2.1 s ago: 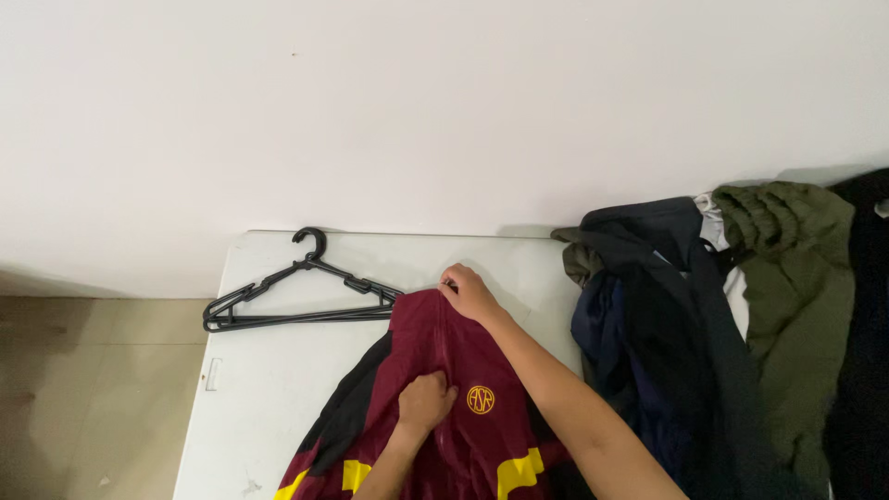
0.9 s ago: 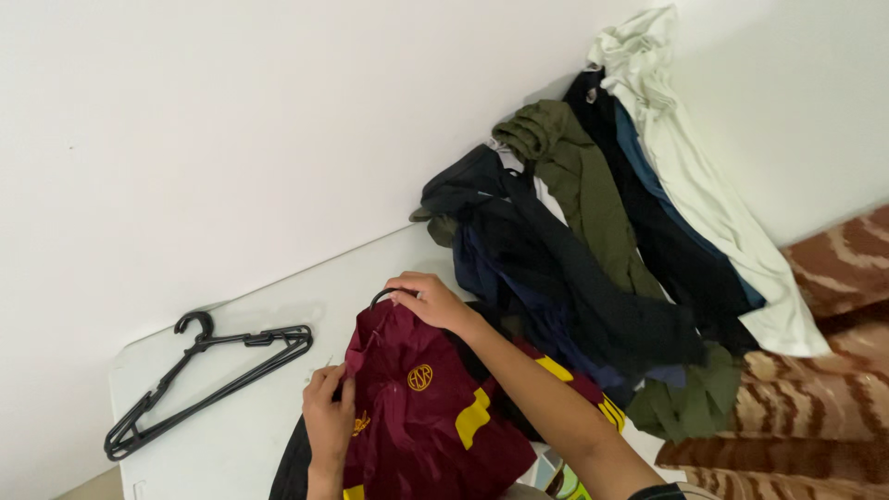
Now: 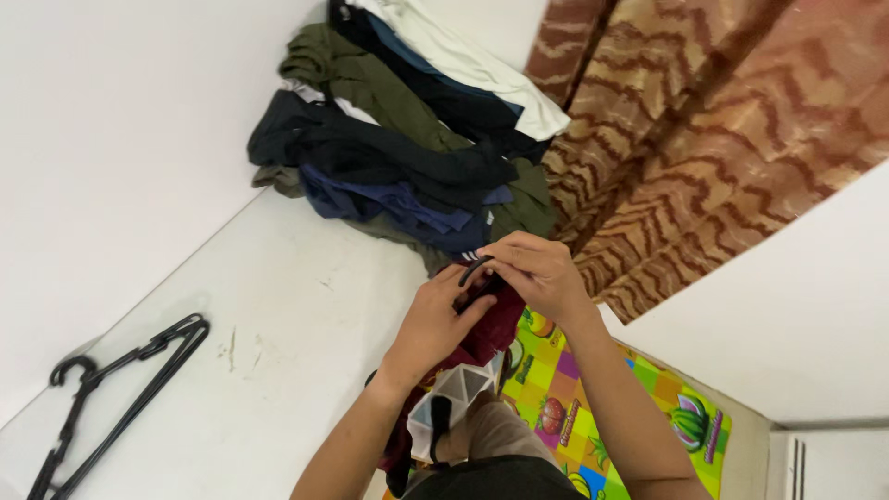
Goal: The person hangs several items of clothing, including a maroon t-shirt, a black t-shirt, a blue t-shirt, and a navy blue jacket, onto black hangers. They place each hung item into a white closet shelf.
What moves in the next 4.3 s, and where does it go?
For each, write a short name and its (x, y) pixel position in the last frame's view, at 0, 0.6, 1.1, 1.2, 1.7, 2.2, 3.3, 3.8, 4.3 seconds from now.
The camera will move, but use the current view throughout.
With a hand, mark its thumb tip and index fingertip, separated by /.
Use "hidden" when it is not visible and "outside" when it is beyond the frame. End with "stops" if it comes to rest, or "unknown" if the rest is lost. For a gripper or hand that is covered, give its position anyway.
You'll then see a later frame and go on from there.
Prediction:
maroon jacket: (479, 333) (570, 332) (623, 313) (620, 297) (647, 310) (751, 371) outside outside outside
black plastic hanger: (472, 275) (582, 243) (661, 162) (671, 139) (704, 185) (845, 299) outside outside outside
left hand: (494, 300)/(489, 270) (599, 257)/(600, 244) (677, 174)/(677, 163) (684, 150)/(695, 140) (713, 201)/(722, 187) (782, 310)/(828, 252) (798, 351)/(789, 334) outside outside
right hand: (491, 263)/(486, 251) (677, 315)/(678, 303) (710, 364)/(715, 354) (745, 385)/(743, 368) (806, 427)/(831, 400) (856, 352)/(864, 349) outside outside outside

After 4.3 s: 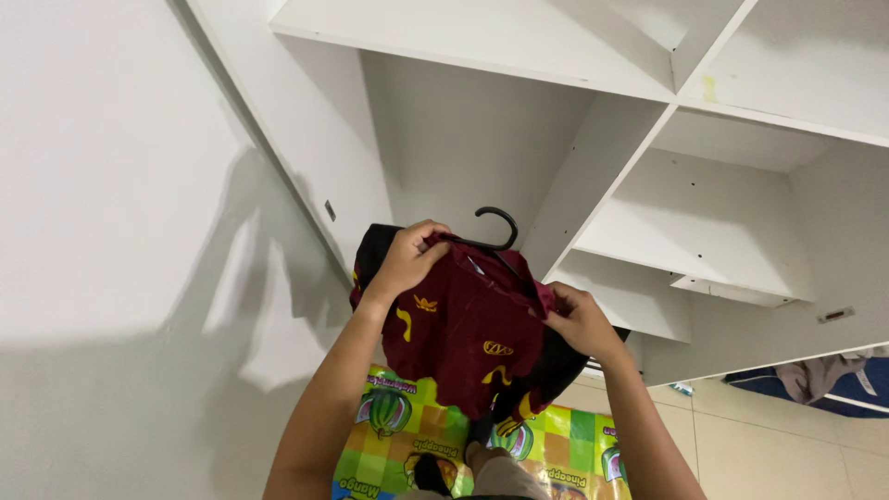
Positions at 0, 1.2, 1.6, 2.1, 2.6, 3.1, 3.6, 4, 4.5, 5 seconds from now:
maroon jacket: (465, 326) (480, 188) (484, 185) (482, 191) (499, 188) hidden hidden hidden hidden hidden
left hand: (449, 249)/(452, 240) (518, 141)/(514, 128) (515, 127)/(518, 119) (492, 150)/(488, 132) (408, 211)/(412, 212) (133, 496)/(139, 492) outside unknown
right hand: (530, 315)/(531, 304) (500, 154)/(499, 148) (506, 138)/(505, 135) (493, 163)/(496, 143) (416, 212)/(414, 213) (143, 480)/(139, 483) outside unknown

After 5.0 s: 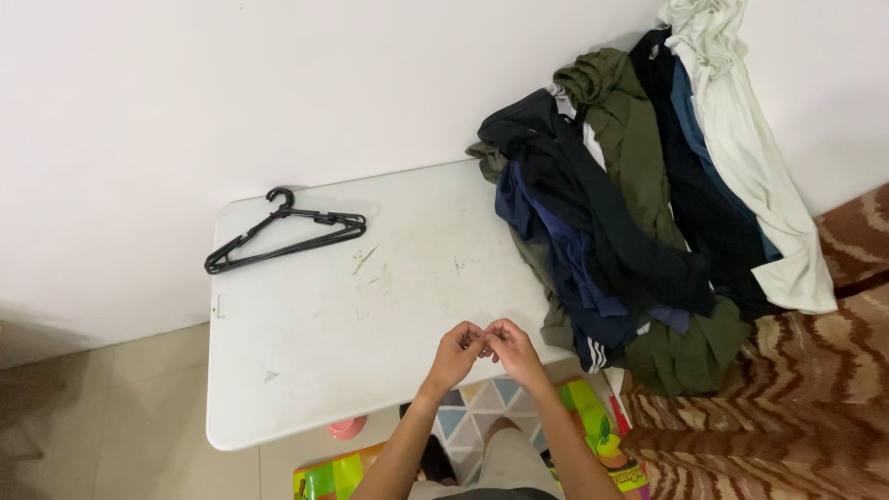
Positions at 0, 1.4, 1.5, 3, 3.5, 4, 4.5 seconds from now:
black sweatshirt with white print: (590, 201) (575, 179) (570, 177) (425, 277) (448, 272) (444, 242) (436, 250)
left hand: (481, 339)/(483, 337) (553, 201)/(542, 195) (547, 193)/(535, 189) (403, 256)/(408, 239) (432, 250)/(429, 236) (358, 239)/(350, 229) (454, 279)/(436, 267)
right hand: (487, 336)/(485, 333) (598, 209)/(613, 191) (595, 202)/(609, 186) (460, 271)/(455, 263) (465, 253)/(450, 262) (525, 221)/(510, 227) (489, 252)/(466, 274)

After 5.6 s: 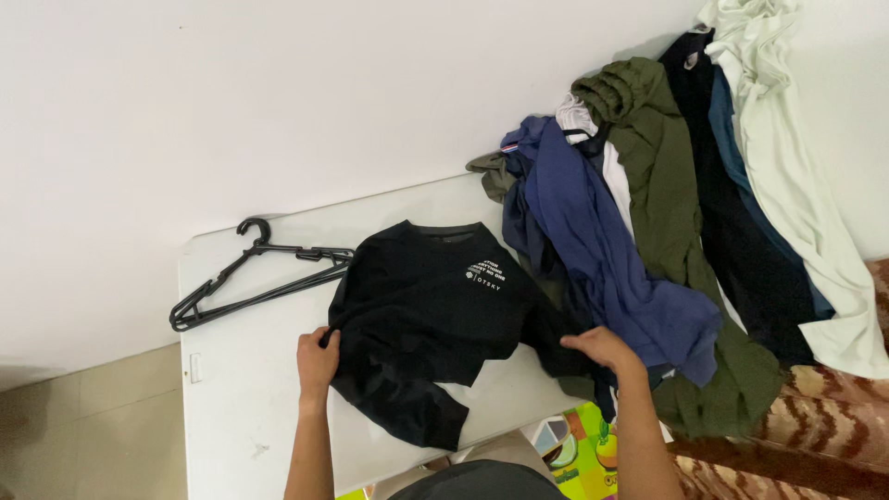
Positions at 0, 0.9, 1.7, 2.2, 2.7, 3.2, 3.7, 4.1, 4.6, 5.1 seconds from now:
black sweatshirt with white print: (438, 312) (445, 308) (446, 334) (438, 327) stops
black plastic hanger: hidden hidden hidden hidden hidden hidden (291, 258) (291, 269) (303, 271) (369, 264)
black trouser hanger: hidden hidden hidden hidden hidden hidden (324, 242) (305, 237) (305, 237) (378, 232)
left hand: (337, 329)/(329, 325) (401, 302)/(384, 277) (400, 324)/(383, 313) (425, 341)/(392, 289) (322, 267)/(321, 261) (326, 268)/(322, 263) (337, 261)/(334, 254) (348, 284)/(341, 268) (320, 286)/(322, 276) (384, 280)/(390, 269)
right hand: (562, 339)/(575, 345) (491, 338)/(503, 353) (536, 380)/(553, 381) (473, 349)/(488, 308) (470, 353)/(485, 306) (471, 354)/(484, 305) (478, 355)/(484, 309) (478, 350)/(482, 308) (450, 310)/(452, 296) (434, 240)/(420, 252)

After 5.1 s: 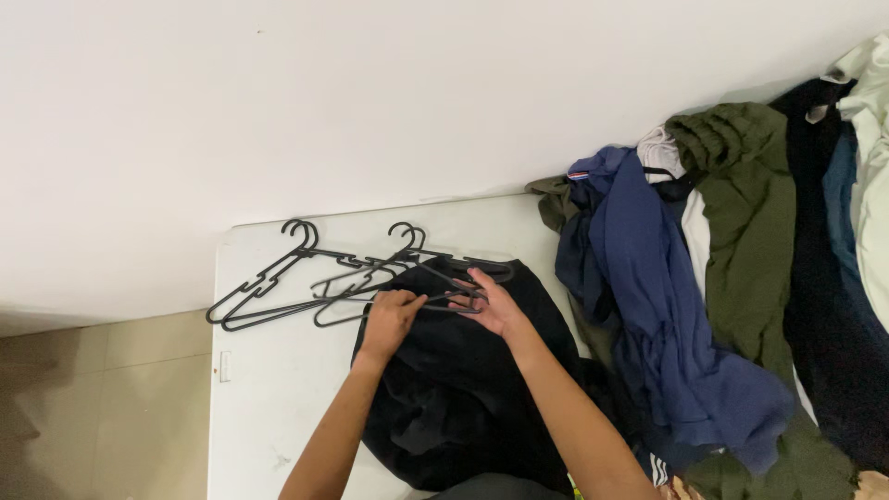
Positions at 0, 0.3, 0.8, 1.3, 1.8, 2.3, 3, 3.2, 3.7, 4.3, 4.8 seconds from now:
black sweatshirt with white print: (465, 382) (465, 382) (465, 382) (465, 382) (465, 382) (465, 382) (465, 382) (465, 382) (465, 382) (475, 349) (488, 351)
black plastic hanger: (403, 287) (458, 307) (476, 337) (477, 339) (468, 323) (485, 340) (513, 329) (508, 337) (516, 351) (555, 290) (499, 263)
black trouser hanger: (420, 261) (455, 282) (463, 292) (372, 276) (333, 261) (276, 276) stops
left hand: (416, 308)/(425, 298) (432, 313)/(421, 283) (424, 294)/(423, 285) (338, 276)/(336, 272) (307, 273)/(305, 268) (256, 288)/(247, 273) (489, 308)/(491, 298) (496, 315)/(497, 305) (490, 300)/(482, 284) (446, 269)/(444, 251) (456, 271)/(462, 245)
right hand: (476, 271)/(458, 279) (511, 309)/(506, 299) (547, 339)/(532, 341) (546, 352)/(532, 355) (542, 340)/(530, 341) (556, 357)/(545, 359) (581, 363)/(590, 394) (585, 355)/(593, 373) (549, 360)/(550, 366) (581, 286)/(587, 290) (515, 251)/(520, 253)

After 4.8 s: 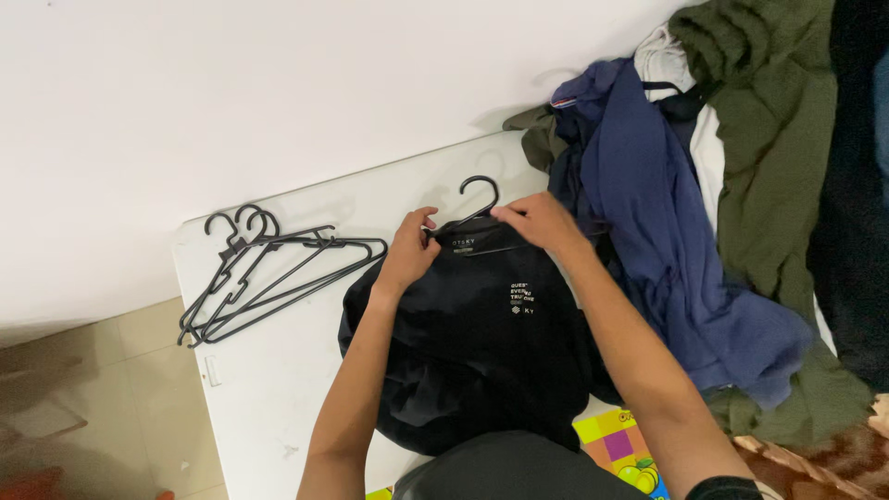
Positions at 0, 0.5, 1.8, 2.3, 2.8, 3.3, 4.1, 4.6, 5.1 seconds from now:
black sweatshirt with white print: (472, 340) (465, 345) (469, 336) (476, 331) (478, 335) (477, 340) (473, 338) (468, 351) (473, 367)
black plastic hanger: (479, 229) (442, 234) (410, 225) (471, 203) (462, 203) (480, 202) (484, 207) (483, 217) (504, 227)
left hand: (431, 242)/(434, 211) (443, 235)/(433, 228) (432, 224)/(414, 241) (486, 199)/(469, 211) (476, 194)/(458, 207) (494, 202)/(474, 208) (422, 227)/(427, 210) (416, 250)/(419, 232) (410, 254)/(413, 234)
right hand: (497, 213)/(503, 213) (455, 229)/(457, 240) (556, 228)/(548, 222) (520, 233)/(526, 210) (523, 235)/(527, 224) (515, 233)/(519, 212) (531, 246)/(528, 242) (534, 254)/(533, 241) (557, 265)/(552, 240)

